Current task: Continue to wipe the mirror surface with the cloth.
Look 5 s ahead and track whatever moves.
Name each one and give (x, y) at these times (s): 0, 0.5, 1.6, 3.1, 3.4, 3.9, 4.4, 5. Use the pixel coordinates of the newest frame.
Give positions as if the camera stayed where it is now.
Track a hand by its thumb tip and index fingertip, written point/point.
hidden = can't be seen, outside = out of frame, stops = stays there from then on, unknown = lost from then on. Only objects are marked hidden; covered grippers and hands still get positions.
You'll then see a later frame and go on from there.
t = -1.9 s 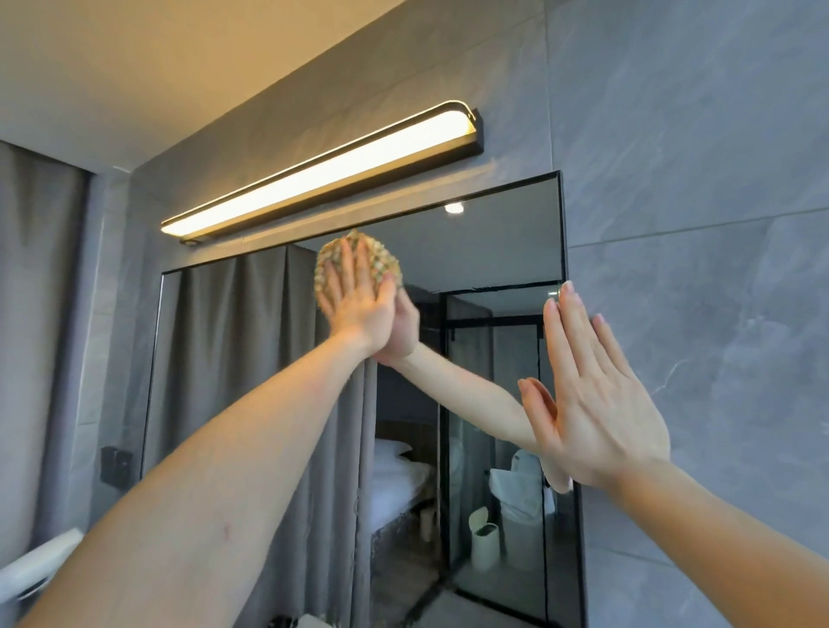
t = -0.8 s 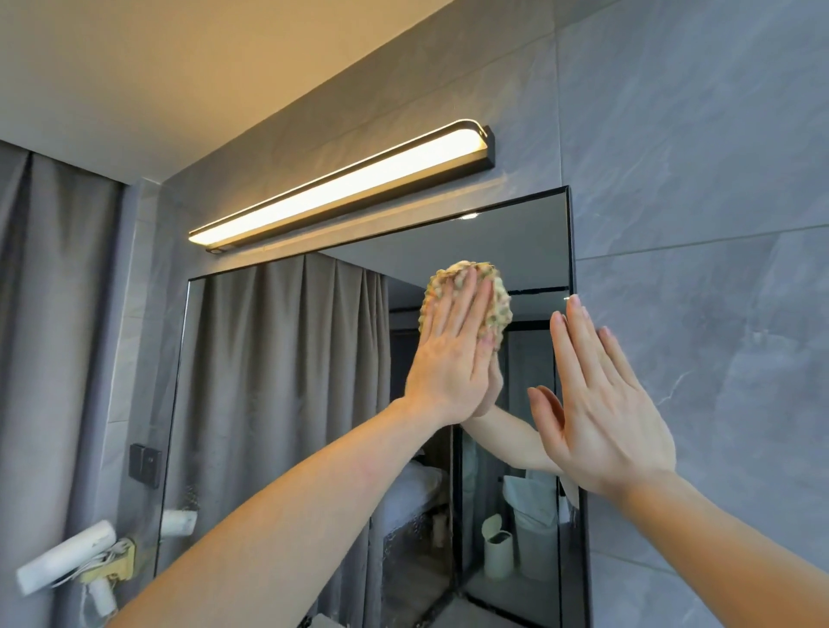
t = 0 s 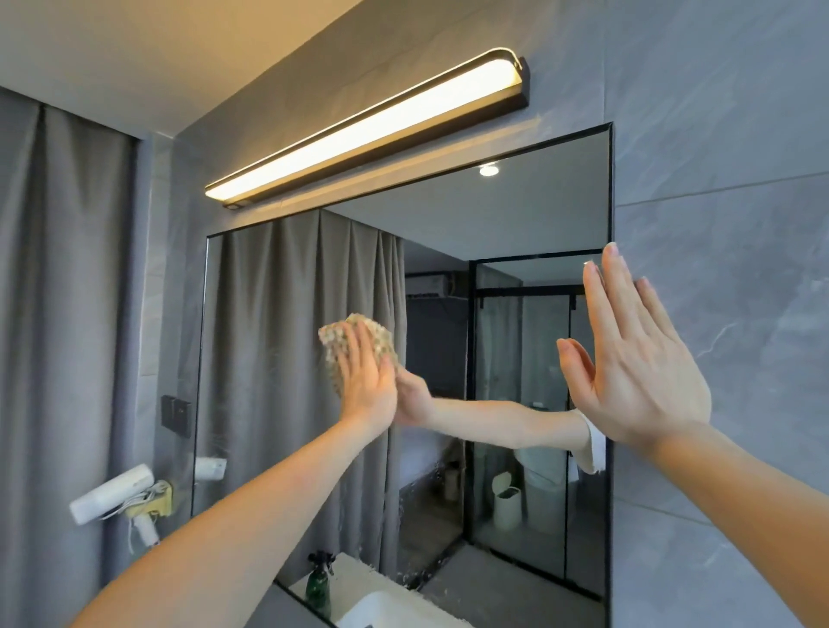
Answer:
checkered cloth: (356, 347) (370, 313) (408, 377) (406, 590) (399, 614) (510, 554) (349, 407) (469, 325)
left hand: (380, 350)/(350, 324) (391, 329)/(371, 292) (428, 400)/(405, 354) outside/(404, 564) outside/(405, 586) (549, 622)/(543, 541) (368, 418)/(339, 385) (500, 359)/(481, 304)

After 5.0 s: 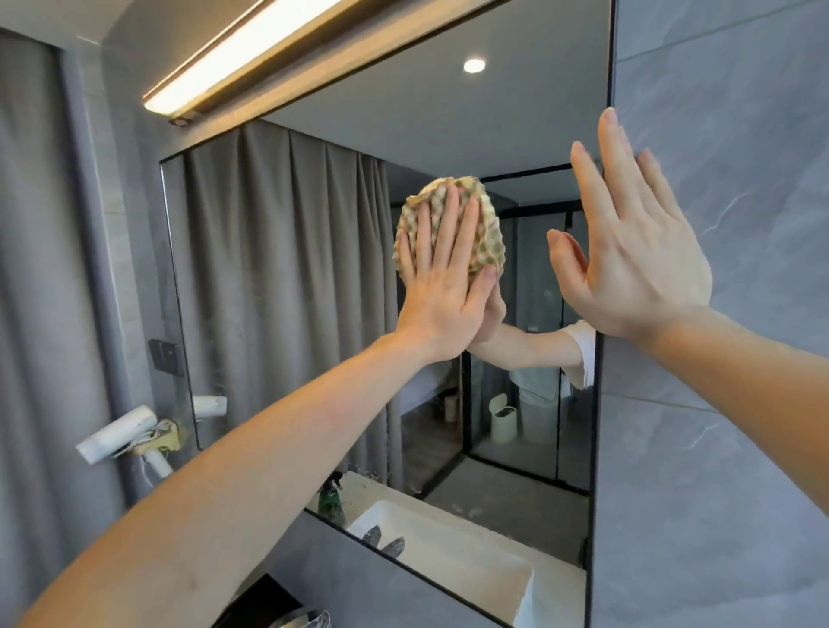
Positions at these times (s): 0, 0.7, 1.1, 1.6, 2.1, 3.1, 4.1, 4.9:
checkered cloth: (449, 229) (282, 379) (308, 373) (409, 278) (291, 394) (366, 356) (344, 493) (453, 473)
left hand: (485, 264)/(462, 205) (296, 357)/(270, 360) (336, 352)/(303, 349) (434, 299)/(411, 254) (308, 374)/(282, 375) (396, 373)/(363, 334) (375, 488)/(333, 469) (485, 518)/(470, 455)

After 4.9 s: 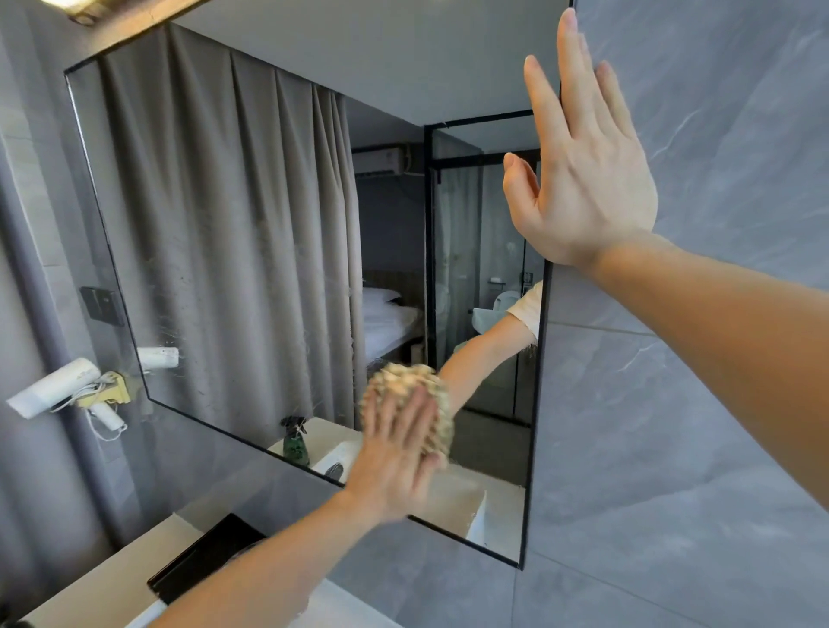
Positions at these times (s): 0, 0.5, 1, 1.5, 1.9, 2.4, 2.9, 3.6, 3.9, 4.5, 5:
checkered cloth: (407, 407) (291, 272) (376, 455) (407, 310) (446, 384) (446, 501) (356, 407) (361, 282) (304, 227) outside outside
left hand: (437, 446)/(424, 389) (326, 275)/(286, 246) (408, 491)/(391, 440) (449, 346)/(425, 286) (488, 429)/(469, 362) (422, 566)/(476, 507) (351, 477)/(362, 391) (365, 345)/(381, 255) (316, 295)/(317, 197) (376, 617)/(402, 548) outside
right hand: (530, 147)/(553, 53) (526, 144)/(550, 52) (525, 145)/(549, 53) (534, 171)/(557, 78) (596, 444)/(627, 368) outside/(596, 624) outside (462, 501)/(468, 425) (512, 427)/(522, 354) outside/(589, 603) outside

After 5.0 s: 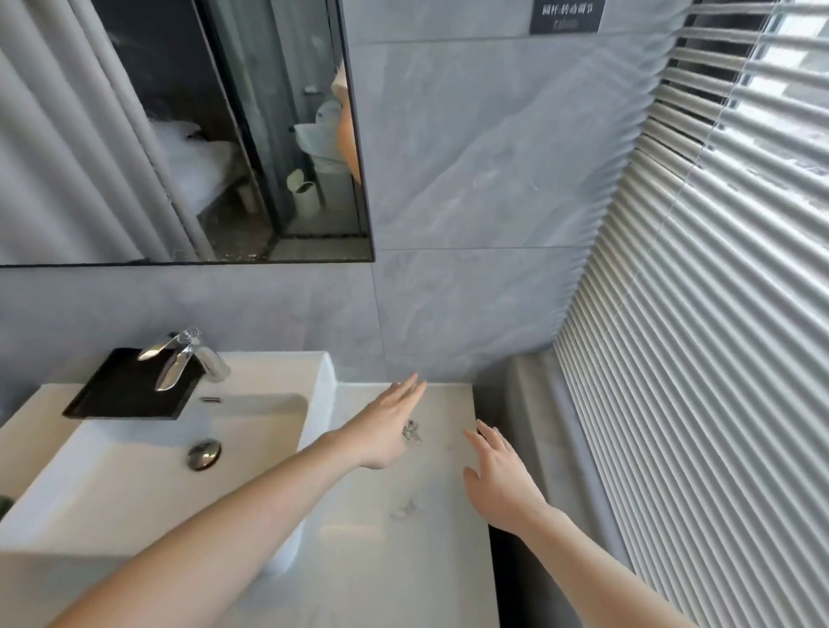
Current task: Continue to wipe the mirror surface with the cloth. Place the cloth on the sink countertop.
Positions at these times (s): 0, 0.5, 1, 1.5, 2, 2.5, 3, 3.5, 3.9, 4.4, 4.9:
checkered cloth: (411, 430) (411, 430) (402, 491) (393, 475) (395, 480) (396, 424) stops
left hand: (383, 426)/(418, 378) (373, 578)/(392, 523) (393, 512)/(385, 500) (355, 493)/(361, 487) (394, 554)/(388, 514) (386, 448)/(391, 420) (375, 525)/(374, 487) outside/(239, 619) outside outside outside
right hand: (473, 467)/(468, 425) (464, 555)/(461, 509) (427, 503)/(431, 472) (442, 477)/(440, 478) (416, 524)/(411, 485) (408, 446)/(411, 418) (404, 496)/(406, 461) (313, 610)/(311, 558) outside/(202, 589) (56, 617)/(82, 556) (59, 576)/(87, 521)

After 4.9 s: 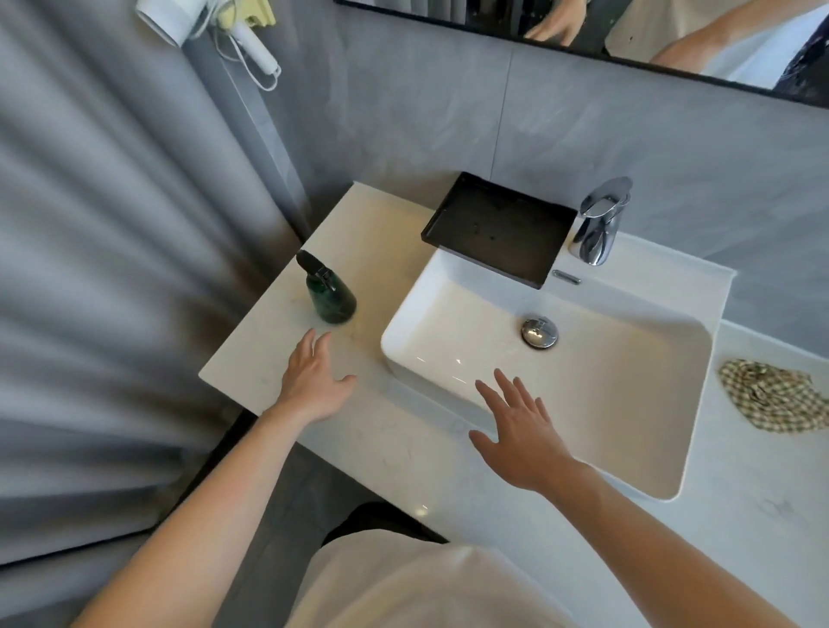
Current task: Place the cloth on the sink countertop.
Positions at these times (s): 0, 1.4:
green spray bottle: (329, 293) (494, 179)
left hand: (354, 373)/(326, 330) (511, 191)/(494, 168)
right hand: (472, 425)/(481, 376) (458, 410)/(480, 386)

